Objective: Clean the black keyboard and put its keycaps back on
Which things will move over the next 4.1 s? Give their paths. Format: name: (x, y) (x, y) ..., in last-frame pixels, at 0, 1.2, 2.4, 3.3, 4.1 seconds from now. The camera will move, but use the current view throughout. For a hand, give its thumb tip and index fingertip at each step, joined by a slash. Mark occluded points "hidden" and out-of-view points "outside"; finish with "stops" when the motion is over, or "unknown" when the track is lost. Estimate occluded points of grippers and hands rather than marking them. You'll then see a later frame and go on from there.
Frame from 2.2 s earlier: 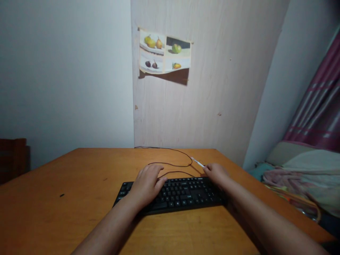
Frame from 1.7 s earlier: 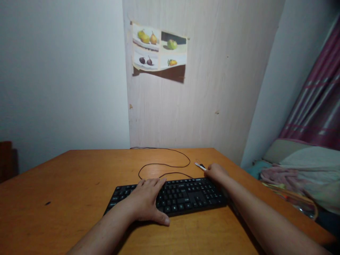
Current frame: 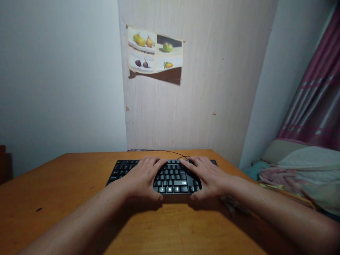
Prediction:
black keyboard: (164, 176) (206, 150) (220, 162) (223, 172) (228, 159)
left hand: (160, 199)/(168, 163) (194, 186)/(196, 185) (181, 160)/(181, 158) (181, 144)/(179, 145) (187, 155)/(187, 154)
right hand: (195, 199)/(181, 161) (218, 164)/(221, 143) (228, 172)/(232, 156) (245, 189)/(237, 163) (231, 160)/(234, 155)

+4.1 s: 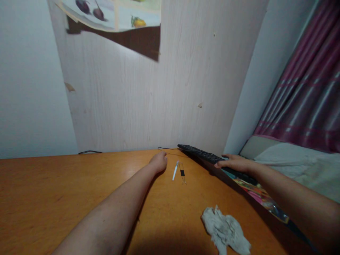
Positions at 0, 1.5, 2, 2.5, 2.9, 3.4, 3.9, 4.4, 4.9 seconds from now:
black keyboard: (212, 160) (207, 171) stops
crumpled white wipe: (225, 229) (225, 229) (225, 229) (225, 229) (225, 229) (225, 229) (225, 229) (225, 229) (210, 217)
left hand: (166, 158)/(167, 156) (159, 169)/(159, 170) (161, 170)/(160, 172) (163, 172)/(161, 172) (164, 172)/(162, 172) (164, 171)/(161, 172) (163, 170)/(161, 173) (148, 170)/(147, 173) (78, 189)/(79, 195)
right hand: (217, 163)/(220, 156) (177, 153)/(178, 150) (199, 141)/(201, 142) (201, 140)/(202, 141) (202, 141)/(203, 142) (204, 145)/(205, 146) (217, 157)/(218, 160) (221, 168)/(217, 165) (214, 233)/(205, 213)

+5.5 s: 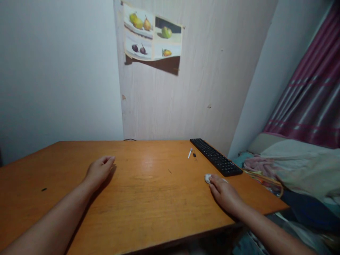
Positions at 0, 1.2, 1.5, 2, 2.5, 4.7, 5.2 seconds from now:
crumpled white wipe: (211, 181) (173, 153) (165, 166) (155, 185) (152, 149) (120, 163) (107, 210)
left hand: (115, 158)/(115, 162) (114, 162)/(113, 170) stops
right hand: (210, 187)/(206, 180) (167, 159)/(165, 157) (163, 173)/(155, 168) (156, 192)/(143, 186) (149, 151)/(145, 151) (114, 168)/(111, 164) (98, 233)/(77, 225)

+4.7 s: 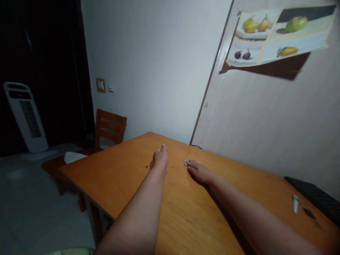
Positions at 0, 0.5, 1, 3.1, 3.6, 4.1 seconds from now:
crumpled white wipe: (188, 164) (182, 209) (187, 204) outside outside hidden
right hand: (187, 168)/(183, 163) (187, 237)/(171, 212) (191, 230)/(180, 203) outside/(265, 248) outside/(309, 252) outside

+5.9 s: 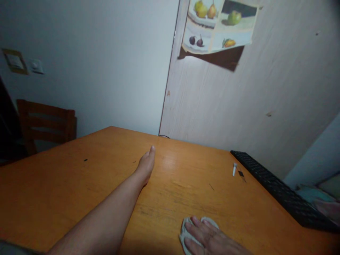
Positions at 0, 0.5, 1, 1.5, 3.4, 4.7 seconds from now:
crumpled white wipe: hidden (182, 153) (162, 225) (160, 153) (130, 194) outside
left hand: (152, 147)/(156, 151) (138, 139)/(146, 146) (123, 135)/(138, 141) (111, 135)/(128, 138) (101, 141)/(123, 136) (120, 163)/(139, 158)

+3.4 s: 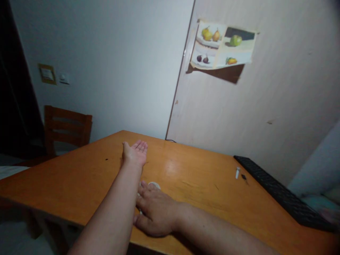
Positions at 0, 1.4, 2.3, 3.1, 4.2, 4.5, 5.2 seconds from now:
crumpled white wipe: (150, 188) outside (167, 207) (176, 225) (149, 199) (117, 180) (144, 191)
left hand: (124, 143)/(139, 139) (141, 162)/(155, 159) (155, 177)/(155, 170) (171, 190)/(168, 179) (156, 204)/(160, 196) (124, 184)/(128, 180) (150, 199)/(154, 188)
right hand: (132, 225)/(127, 195) outside/(313, 249) (171, 202)/(167, 191) (177, 195)/(174, 196) (201, 226)/(198, 231) (190, 221)/(189, 232) (191, 220)/(189, 229)

